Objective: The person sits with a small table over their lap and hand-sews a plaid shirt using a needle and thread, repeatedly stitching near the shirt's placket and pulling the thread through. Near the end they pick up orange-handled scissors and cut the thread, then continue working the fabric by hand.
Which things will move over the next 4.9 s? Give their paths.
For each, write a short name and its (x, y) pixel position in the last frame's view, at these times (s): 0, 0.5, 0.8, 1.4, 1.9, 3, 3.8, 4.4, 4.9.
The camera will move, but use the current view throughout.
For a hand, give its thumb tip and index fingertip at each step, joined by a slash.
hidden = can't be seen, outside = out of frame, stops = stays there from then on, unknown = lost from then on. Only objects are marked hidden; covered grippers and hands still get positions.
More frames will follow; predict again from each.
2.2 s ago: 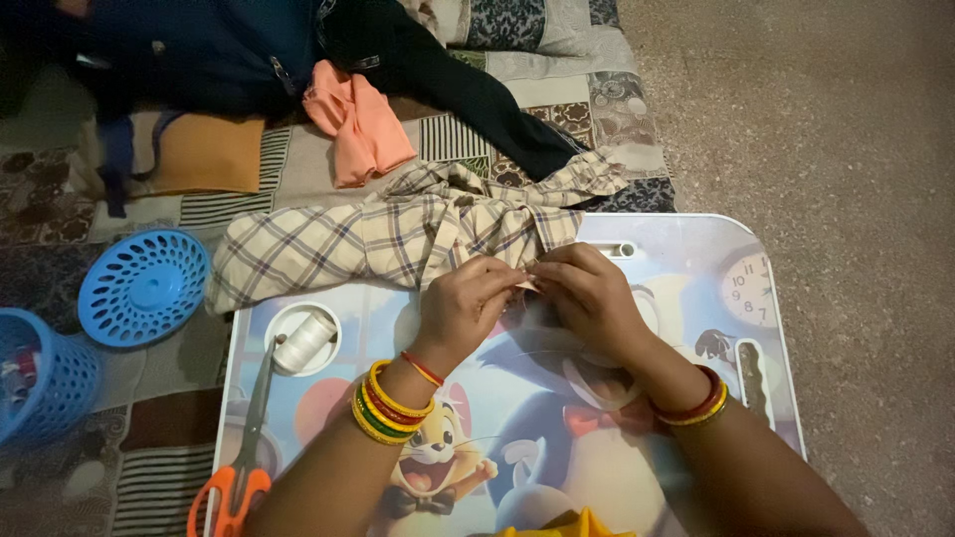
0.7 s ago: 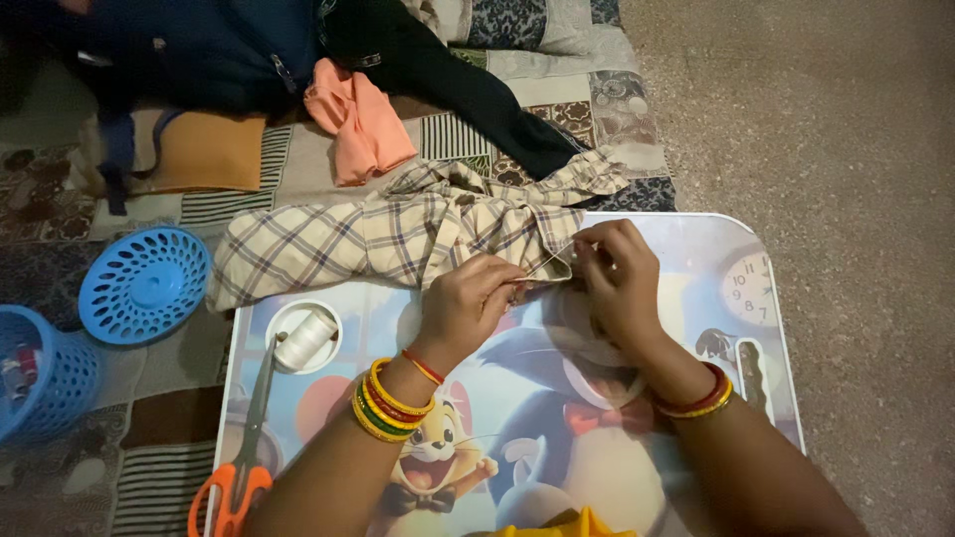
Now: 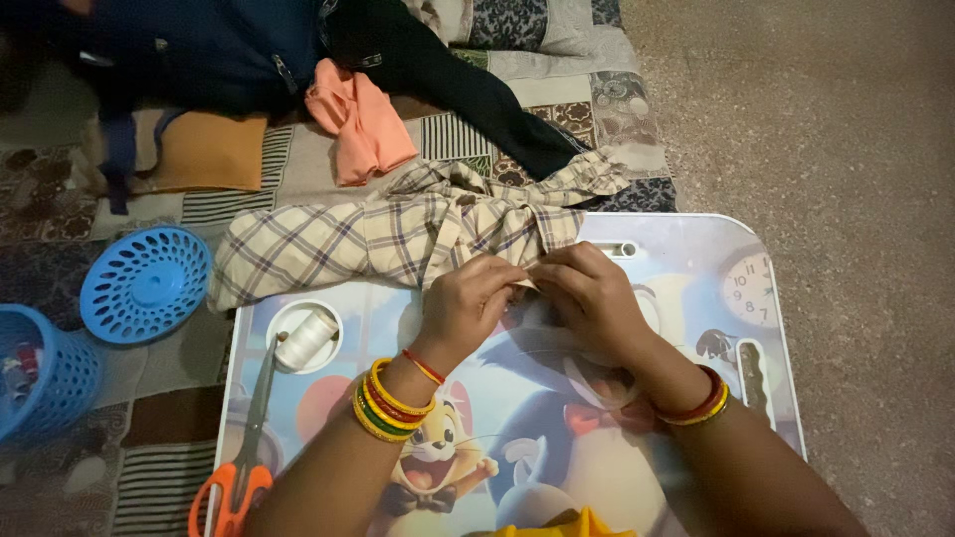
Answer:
sewing needle with white thread: (531, 273) (543, 267) (542, 269) (545, 270) (545, 269) (542, 266) (562, 253) (534, 271) (533, 272)
right hand: (543, 289)/(536, 270) (555, 271)/(554, 257) (557, 279)/(553, 262) (559, 277)/(553, 263) (556, 275)/(554, 264) (559, 271)/(554, 256) (572, 261)/(567, 240) (565, 282)/(548, 267) (562, 283)/(544, 270)

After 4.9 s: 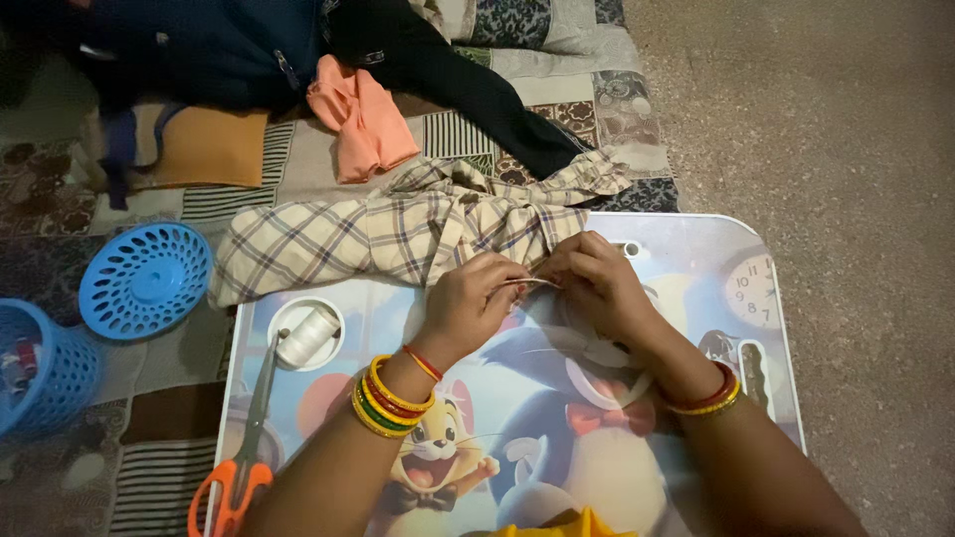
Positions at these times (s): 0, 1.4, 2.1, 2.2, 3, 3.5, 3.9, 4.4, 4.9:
sewing needle with white thread: (534, 272) (539, 274) (539, 274) (539, 274) (533, 271) (533, 269) (534, 278) (528, 286) (563, 268)
right hand: (564, 283)/(545, 270) (556, 290)/(547, 280) (555, 289)/(545, 280) (555, 290)/(545, 280) (553, 283)/(544, 270) (546, 290)/(539, 266) (553, 297)/(545, 276) (539, 320)/(529, 289) (567, 284)/(574, 268)

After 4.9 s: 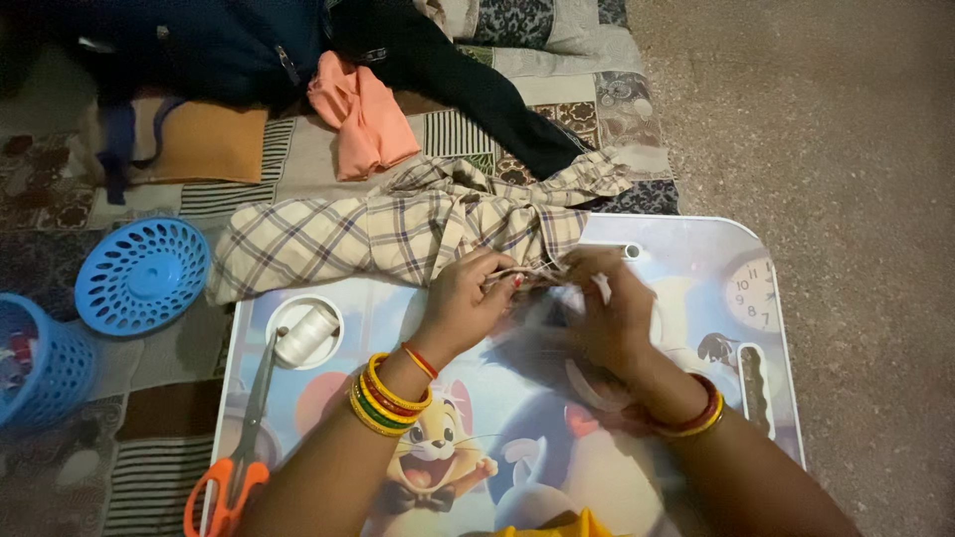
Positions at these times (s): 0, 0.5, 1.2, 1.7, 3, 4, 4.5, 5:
sewing needle with white thread: (564, 268) (591, 253) (546, 268) (588, 250) (536, 274) (584, 255) (535, 276) (552, 273)
left hand: (511, 280)/(512, 268) (510, 275)/(507, 266) (512, 278)/(510, 266) (510, 275)/(505, 263) (512, 279)/(510, 266) (504, 271)/(502, 263) (512, 279)/(511, 268) (500, 264)/(496, 257)
right hand: (567, 285)/(575, 269) (605, 253)/(606, 250) (561, 282)/(556, 272) (595, 257)/(603, 249) (545, 291)/(546, 269) (585, 260)/(597, 249) (546, 296)/(540, 275) (556, 282)/(559, 274)

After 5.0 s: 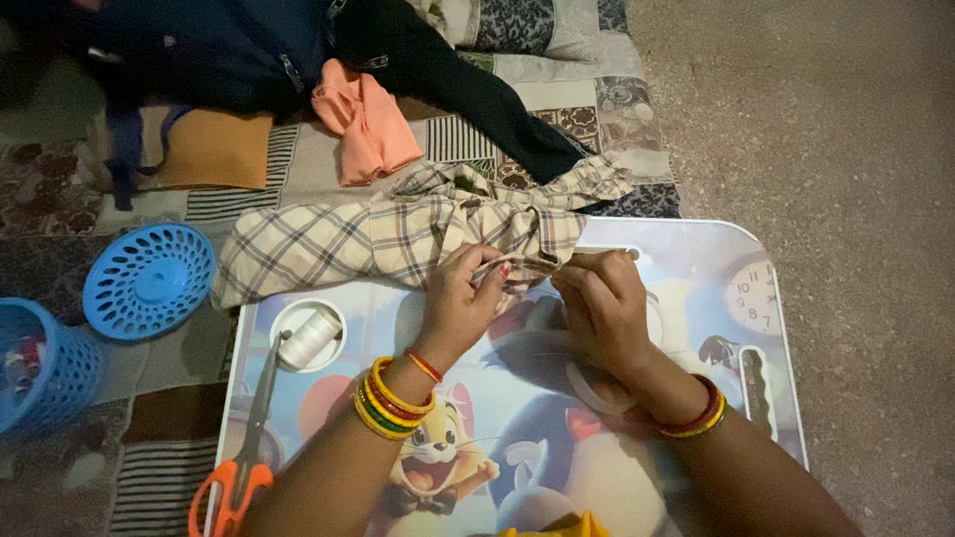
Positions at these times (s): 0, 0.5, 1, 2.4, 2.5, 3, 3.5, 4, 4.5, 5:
sewing needle with white thread: (554, 273) (553, 275) (556, 271) (534, 272) (534, 272) (535, 272) (537, 272) (537, 269) (536, 266) (537, 279)
left hand: (502, 265)/(498, 258) (503, 266)/(498, 262) (502, 266)/(496, 261) (511, 274)/(509, 266) (510, 276)/(510, 266) (511, 276)/(509, 266) (517, 281)/(518, 272) (520, 287)/(528, 274) (506, 275)/(518, 263) (512, 288)/(525, 273)
right hand: (558, 282)/(560, 274) (559, 284)/(558, 278) (560, 280)/(563, 268) (546, 290)/(537, 272) (546, 291)/(537, 271) (545, 291)/(537, 270) (546, 288)/(542, 269) (545, 287)/(548, 270) (539, 295)/(543, 257) (542, 294)/(549, 272)

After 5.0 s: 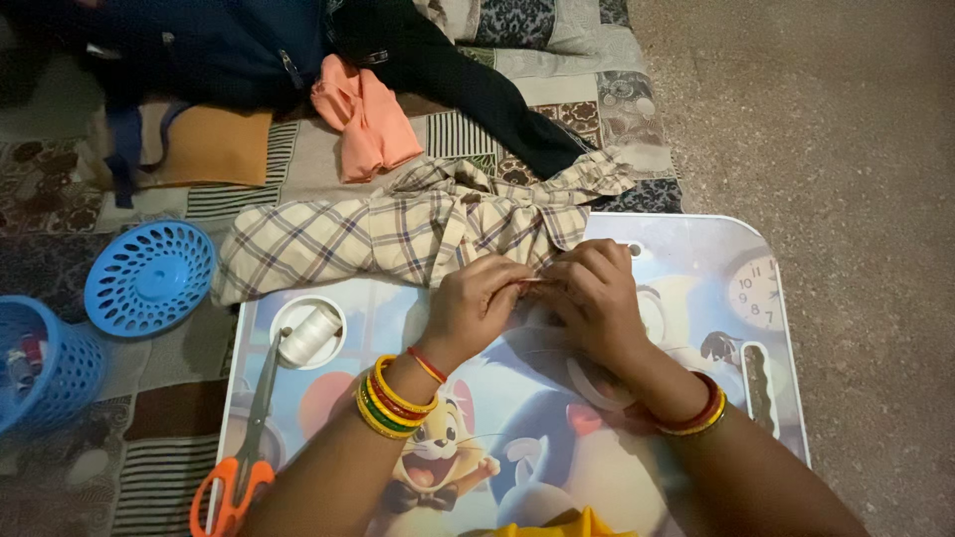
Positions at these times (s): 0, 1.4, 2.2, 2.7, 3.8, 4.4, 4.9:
sewing needle with white thread: (539, 277) (600, 239) (543, 265) (537, 271) (542, 266) (581, 244) (556, 256)
right hand: (544, 293)/(551, 271) (630, 222)/(625, 223) (560, 274)/(552, 254) (549, 289)/(539, 272) (561, 276)/(550, 257) (588, 247)/(590, 241) (572, 268)/(565, 243)

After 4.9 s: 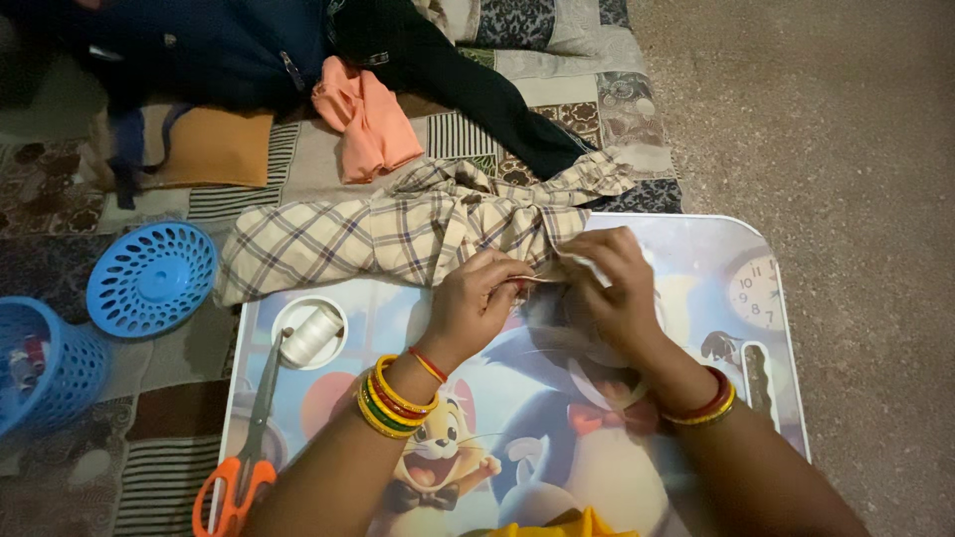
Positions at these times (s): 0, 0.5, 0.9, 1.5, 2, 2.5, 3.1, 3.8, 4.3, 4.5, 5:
sewing needle with white thread: (557, 255) (535, 271) (559, 259) (579, 241) (539, 272) (584, 243) (547, 260) (538, 272) stops
right hand: (572, 268)/(566, 242) (546, 290)/(536, 270) (569, 262)/(570, 258) (587, 250)/(583, 238) (550, 286)/(543, 269) (590, 245)/(590, 239) (561, 277)/(550, 253) (547, 287)/(539, 273) stops

